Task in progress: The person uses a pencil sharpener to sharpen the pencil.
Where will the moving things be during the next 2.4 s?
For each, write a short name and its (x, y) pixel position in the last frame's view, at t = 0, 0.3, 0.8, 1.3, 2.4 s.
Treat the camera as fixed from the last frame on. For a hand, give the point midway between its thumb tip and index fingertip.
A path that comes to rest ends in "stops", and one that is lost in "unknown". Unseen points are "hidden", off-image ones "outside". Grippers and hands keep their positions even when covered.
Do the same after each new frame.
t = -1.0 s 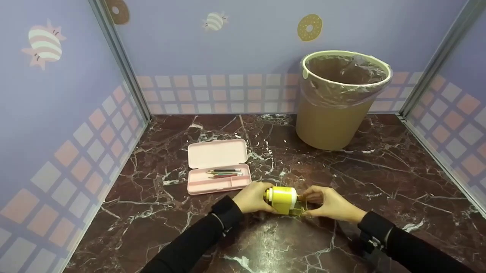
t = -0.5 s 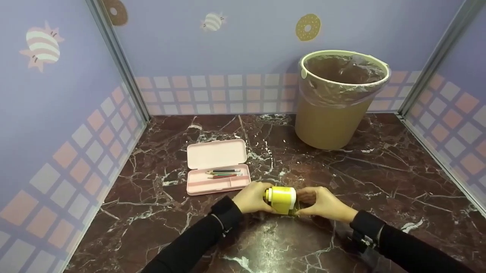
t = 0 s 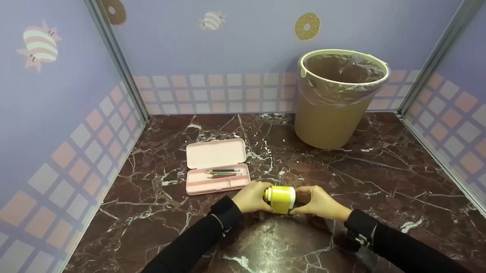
yellow and white pencil sharpener: (280, 199) (280, 198) (281, 198) (294, 187) (380, 164)
left hand: (272, 200) (272, 199) (272, 199) (271, 182) (235, 144)
right hand: (286, 201) (284, 200) (282, 201) (299, 191) (379, 170)

